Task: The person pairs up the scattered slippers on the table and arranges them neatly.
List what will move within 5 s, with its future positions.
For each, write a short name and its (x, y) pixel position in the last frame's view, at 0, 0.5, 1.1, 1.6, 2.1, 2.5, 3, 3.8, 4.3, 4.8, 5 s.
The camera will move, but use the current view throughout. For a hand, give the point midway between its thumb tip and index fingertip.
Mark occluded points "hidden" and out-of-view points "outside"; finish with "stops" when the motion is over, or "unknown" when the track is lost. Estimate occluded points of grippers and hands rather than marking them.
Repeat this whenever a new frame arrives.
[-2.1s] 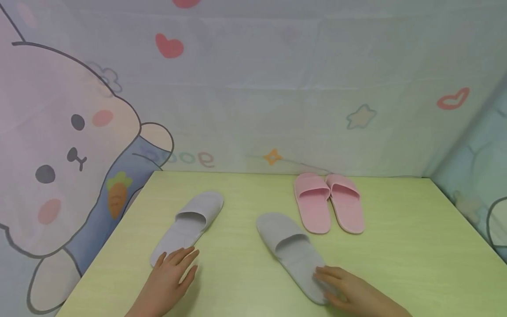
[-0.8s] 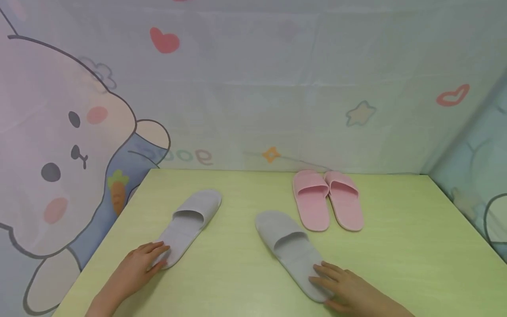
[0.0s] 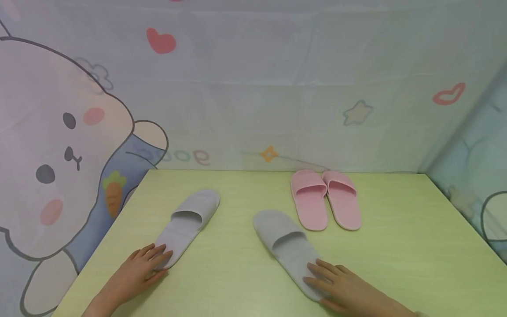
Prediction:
gray slipper: (185, 225) (185, 225) (185, 225) (185, 226) (184, 227) (184, 228) (184, 230) (187, 230) (191, 228) (193, 227) (196, 226)
gray slipper: (292, 251) (292, 251) (292, 251) (293, 252) (293, 252) (292, 252) (293, 252) (289, 246) (287, 244) (285, 241) (284, 240)
left hand: (174, 256) (172, 257) (172, 256) (170, 255) (169, 256) (170, 257) (170, 259) (176, 259) (180, 258) (184, 257) (187, 256)

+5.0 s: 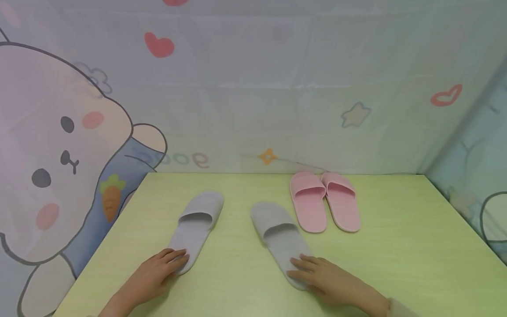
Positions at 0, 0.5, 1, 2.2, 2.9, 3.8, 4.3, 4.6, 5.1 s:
gray slipper: (195, 229) (199, 226) (204, 224) (210, 221) (213, 220) (219, 216) (222, 213) (224, 212) (227, 211)
gray slipper: (283, 242) (283, 240) (282, 237) (281, 233) (280, 231) (279, 228) (280, 225) (280, 223) (278, 221)
left hand: (186, 259) (192, 256) (198, 254) (207, 249) (210, 248) (216, 243) (221, 241) (223, 239) (226, 239)
right hand: (294, 272) (292, 270) (289, 268) (285, 261) (283, 258) (280, 255) (278, 252) (277, 249) (276, 247)

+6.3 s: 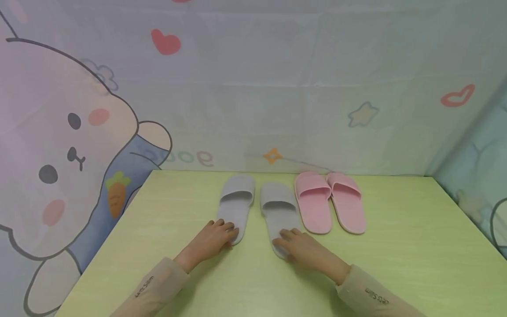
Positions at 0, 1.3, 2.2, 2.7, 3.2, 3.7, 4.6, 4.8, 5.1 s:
gray slipper: (235, 207) (240, 204) (243, 203) stops
gray slipper: (281, 217) (280, 213) (280, 210) (280, 209) (280, 206) stops
left hand: (234, 236) (240, 232) (242, 232) (243, 231) stops
right hand: (277, 244) (275, 237) (273, 234) (272, 230) stops

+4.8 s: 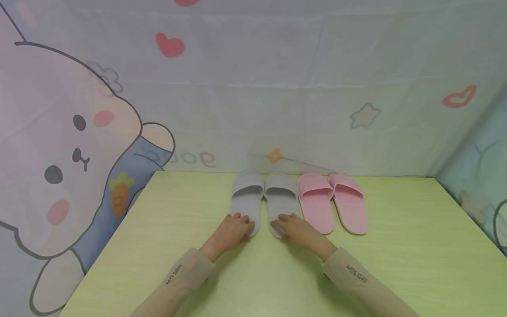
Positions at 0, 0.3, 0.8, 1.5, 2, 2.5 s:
right hand: (273, 227) (274, 227) (275, 226) (279, 226) (283, 228) (286, 229)

